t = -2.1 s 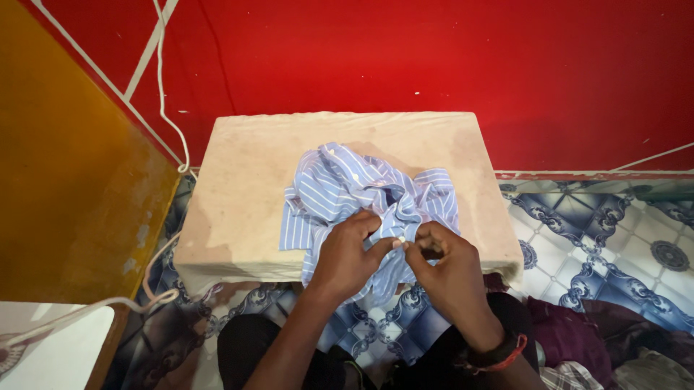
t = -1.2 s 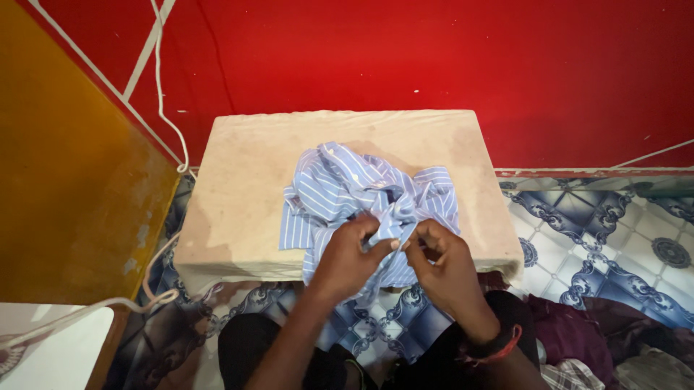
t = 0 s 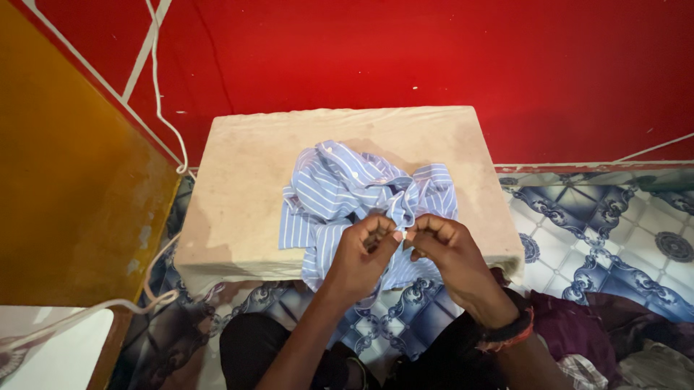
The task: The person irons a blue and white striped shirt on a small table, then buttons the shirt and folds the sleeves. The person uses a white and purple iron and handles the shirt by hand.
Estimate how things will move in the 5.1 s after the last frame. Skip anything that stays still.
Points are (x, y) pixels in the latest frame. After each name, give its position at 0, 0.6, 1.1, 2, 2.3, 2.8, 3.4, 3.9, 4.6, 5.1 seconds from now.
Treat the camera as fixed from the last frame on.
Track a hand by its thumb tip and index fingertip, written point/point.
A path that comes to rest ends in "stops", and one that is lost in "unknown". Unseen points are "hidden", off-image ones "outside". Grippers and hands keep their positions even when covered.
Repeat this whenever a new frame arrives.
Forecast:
left hand: (400, 234)/(400, 240) (395, 232)/(398, 232) (387, 240)/(390, 240) (404, 263)/(405, 245) (403, 261)/(397, 245) (404, 258)/(401, 242) (395, 254)/(398, 244) (419, 250)/(407, 254) (401, 232)/(404, 241) (405, 234)/(404, 236)
right hand: (412, 236)/(407, 239) (408, 252)/(408, 240) (416, 243)/(424, 242) (410, 247)/(414, 243) (414, 250)/(417, 241) (410, 255)/(420, 247) (406, 255)/(422, 247) (418, 244)/(435, 241) (406, 247)/(433, 228) (411, 239)/(436, 231)

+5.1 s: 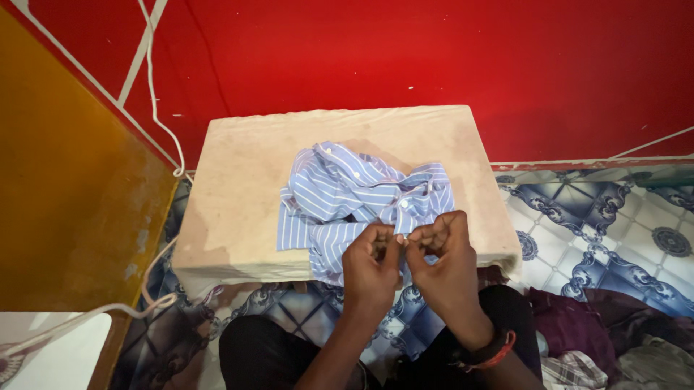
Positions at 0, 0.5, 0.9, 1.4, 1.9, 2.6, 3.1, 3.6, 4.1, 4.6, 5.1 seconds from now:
blue and white striped shirt: (363, 206) (364, 206) (377, 218) (382, 228) (394, 202) (398, 179) (439, 105) (484, 86) (412, 179) (358, 185) (362, 201)
left hand: (401, 235)/(400, 237) (409, 254)/(395, 237) (329, 185)/(317, 172) (313, 196)/(312, 201) (369, 139)/(358, 120) (366, 53)/(351, 28) (378, 24)/(368, 18) (324, 66)/(300, 63) (250, 123)/(239, 134) (330, 113)/(313, 89) (383, 181)/(364, 143)
right hand: (407, 240)/(431, 231) (410, 241)/(418, 237) (440, 236)/(436, 229) (422, 231)/(429, 230) (416, 124)/(425, 109) (455, 77)/(440, 62) outside outside (559, 81)/(562, 61) (438, 78)/(454, 63) (481, 142)/(481, 144)

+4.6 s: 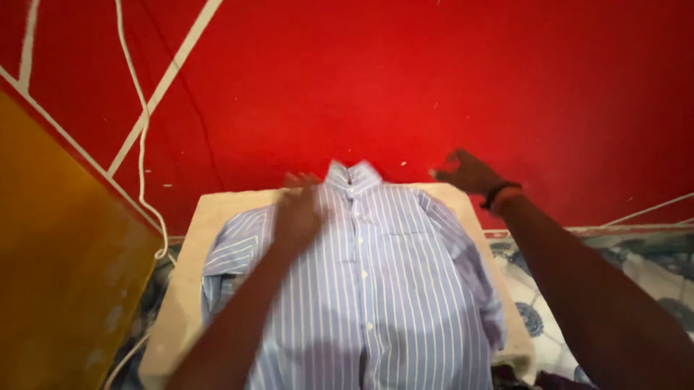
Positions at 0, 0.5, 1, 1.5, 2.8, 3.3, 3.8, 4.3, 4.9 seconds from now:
blue and white striped shirt: (358, 287) (363, 306) (355, 297) (362, 310) (360, 322) (358, 322) (361, 326) (359, 322) (373, 339)
left hand: (329, 212)/(312, 187) (385, 283)/(363, 240) (434, 218)/(430, 230) (493, 270)/(478, 270) (474, 359)/(442, 312) (452, 360)/(461, 353) (472, 381)/(458, 369) (418, 364)/(409, 361) outside
right hand: (436, 175)/(450, 160) (483, 234)/(484, 235) (462, 248)/(456, 237) (511, 236)/(504, 218) (487, 307)/(476, 300) (519, 311)/(534, 310) (489, 357)/(489, 342) (541, 353)/(541, 342) (624, 343)/(627, 330)

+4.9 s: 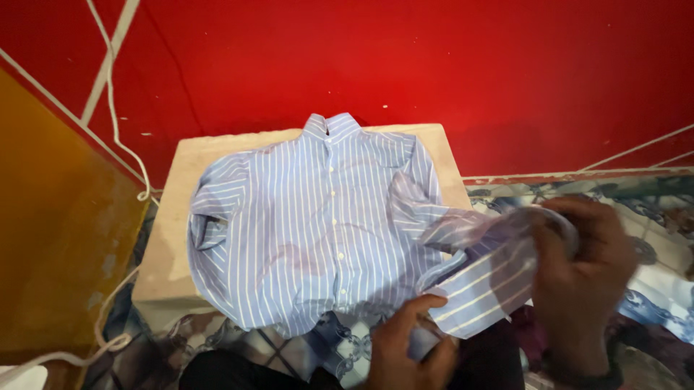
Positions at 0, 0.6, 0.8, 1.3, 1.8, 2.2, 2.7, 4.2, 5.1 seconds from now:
left hand: (440, 333)/(438, 304) (430, 310)/(431, 301) (428, 305)/(425, 293) (412, 293)/(416, 283) (413, 303)/(417, 289) (413, 300)/(413, 289) (417, 296)/(414, 288) (412, 303)/(408, 294) (406, 288)/(403, 281)
right hand: (534, 223)/(536, 210) (464, 304)/(446, 287) (454, 298)/(439, 281) (435, 293)/(430, 280) (437, 292)/(432, 281) (432, 297)/(428, 283) (434, 292)/(425, 283) (427, 299)/(419, 294) (419, 289)/(418, 280)

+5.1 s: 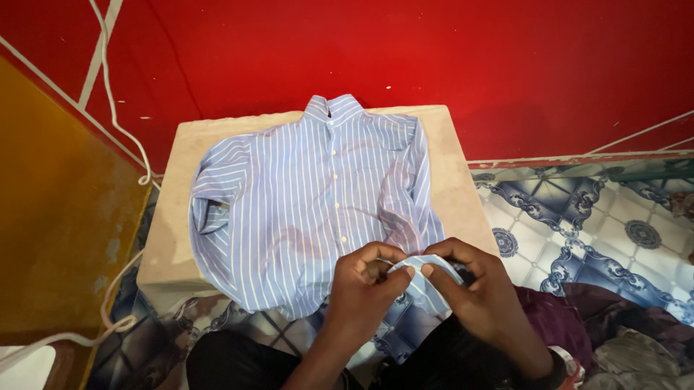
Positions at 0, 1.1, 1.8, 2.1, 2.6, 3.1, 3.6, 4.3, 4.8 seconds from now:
left hand: (412, 271)/(409, 264) (428, 278)/(433, 262) (428, 267)/(435, 260) (428, 271)/(431, 260) (434, 278)/(437, 272) (434, 267)/(433, 274) (433, 264)/(437, 263) (439, 268)/(447, 266) (444, 271)/(451, 269)
right hand: (424, 272)/(423, 263) (446, 268)/(442, 258) (447, 265)/(454, 255) (454, 280)/(453, 269) (451, 287)/(451, 268) (446, 278)/(443, 263) (449, 269)/(444, 257) (455, 278)/(462, 262) (458, 283)/(463, 271)

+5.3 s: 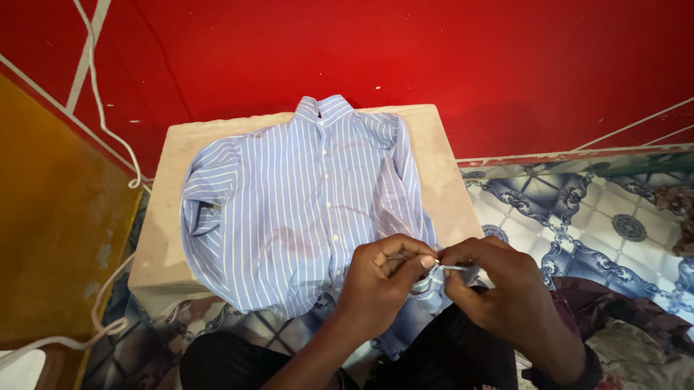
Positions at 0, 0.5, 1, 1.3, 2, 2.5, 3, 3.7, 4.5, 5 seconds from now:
left hand: (431, 261)/(437, 260) (434, 268)/(438, 265) (438, 274)/(429, 253) (421, 257)/(414, 249) (412, 251)/(398, 249) (412, 254)/(398, 249) (415, 256)/(402, 252) (417, 261)/(417, 247) (413, 258)/(399, 245) (411, 259)/(406, 246)
right hand: (449, 278)/(447, 261) (450, 277)/(448, 264) (443, 281)/(438, 260) (432, 264)/(430, 252) (426, 259)/(427, 265) (427, 259)/(426, 263) (423, 265)/(416, 270) (427, 255)/(423, 250) (428, 255)/(421, 254) (434, 254)/(423, 234)

